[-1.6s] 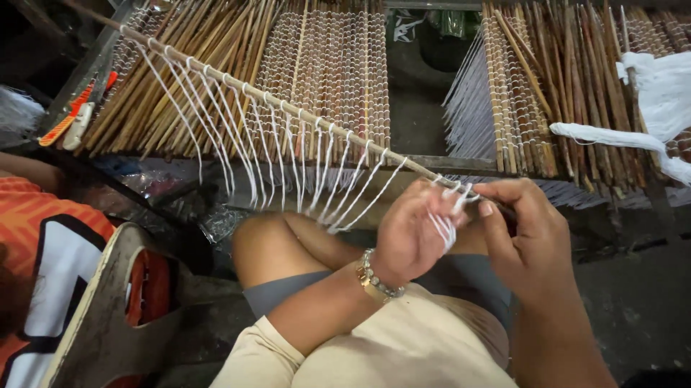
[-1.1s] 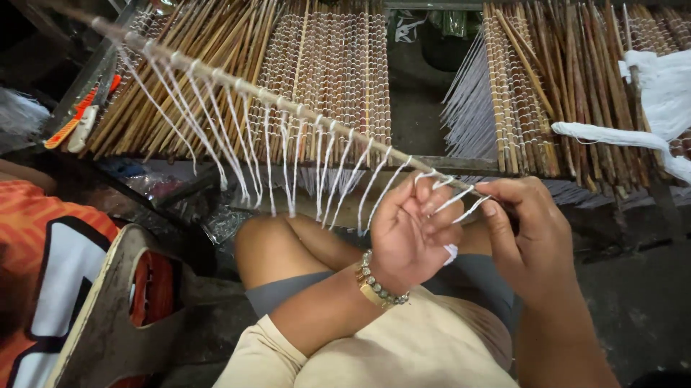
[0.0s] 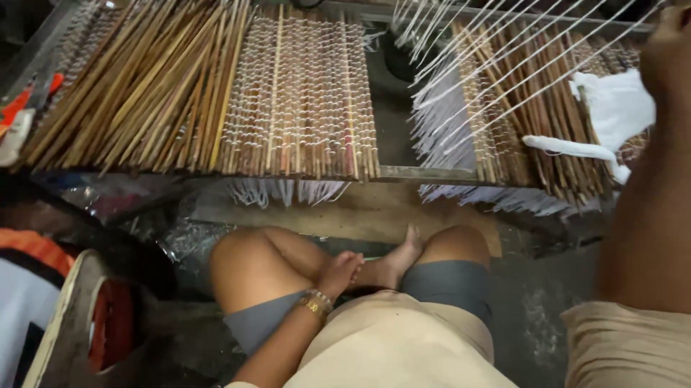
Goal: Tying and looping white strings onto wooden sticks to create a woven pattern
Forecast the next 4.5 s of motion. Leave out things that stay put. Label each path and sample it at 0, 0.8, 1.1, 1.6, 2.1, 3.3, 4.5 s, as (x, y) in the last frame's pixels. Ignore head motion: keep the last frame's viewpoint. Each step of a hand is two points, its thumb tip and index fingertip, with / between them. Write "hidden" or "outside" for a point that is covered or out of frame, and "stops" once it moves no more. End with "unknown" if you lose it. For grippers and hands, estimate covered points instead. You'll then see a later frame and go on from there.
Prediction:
wooden stick with hanging white strings: hidden (486, 63) (402, 80) (375, 96) (372, 90) stops
bundle of white strings: (583, 150) (583, 150) (583, 150) (583, 150) (583, 150) (398, 231) (399, 212)
left hand: (360, 255)/(361, 264) (364, 257)/(362, 264) (365, 259)/(363, 262) (362, 259)/(361, 261) (354, 262)/(352, 264) (405, 227)/(406, 222) (412, 188)/(413, 178)
right hand: outside/(668, 17) (516, 134)/(514, 112) (442, 149)/(441, 132) (388, 155)/(389, 146) (469, 121)/(474, 115) (516, 143)/(533, 136) (448, 216)/(464, 229)

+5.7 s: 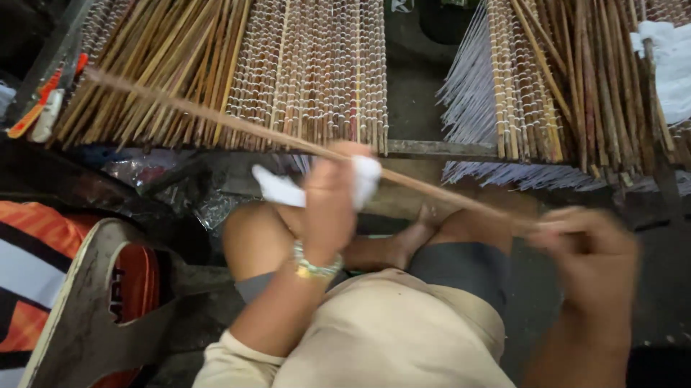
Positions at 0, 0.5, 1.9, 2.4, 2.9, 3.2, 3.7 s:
long wooden stick: (351, 163) (479, 214) (403, 170) (404, 171) (411, 170) (412, 165) (430, 170)
bundle of white strings: (324, 185) (420, 235) (454, 211) (452, 214) (455, 210) (450, 210) (440, 217)
left hand: (349, 159)/(365, 157) (405, 199)/(424, 217) (439, 209)/(459, 203) (430, 201)/(448, 210) (436, 204)/(453, 196) (418, 193)/(432, 189) (404, 185)/(402, 178)
right hand: (536, 234)/(551, 234) (437, 219)/(440, 202) (461, 197)/(473, 199) (462, 196)/(476, 200) (452, 196)/(471, 196) (475, 183)/(472, 188) (463, 190)/(484, 189)

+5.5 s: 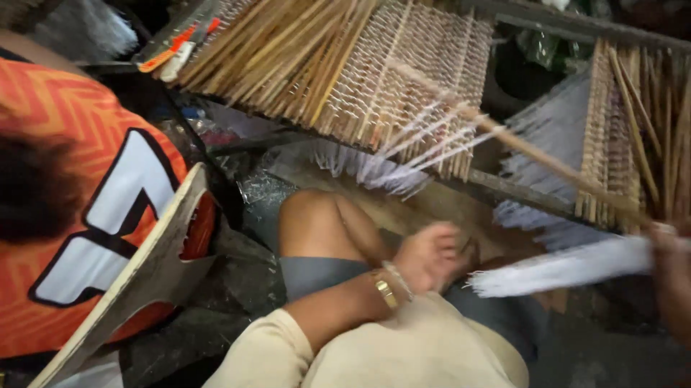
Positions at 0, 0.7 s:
long wooden stick: (561, 170) (464, 159)
bundle of white strings: (567, 267) (531, 250)
left hand: (452, 229)/(455, 231) (538, 234)/(543, 236)
right hand: (664, 233)/(646, 226) (558, 241)/(570, 231)

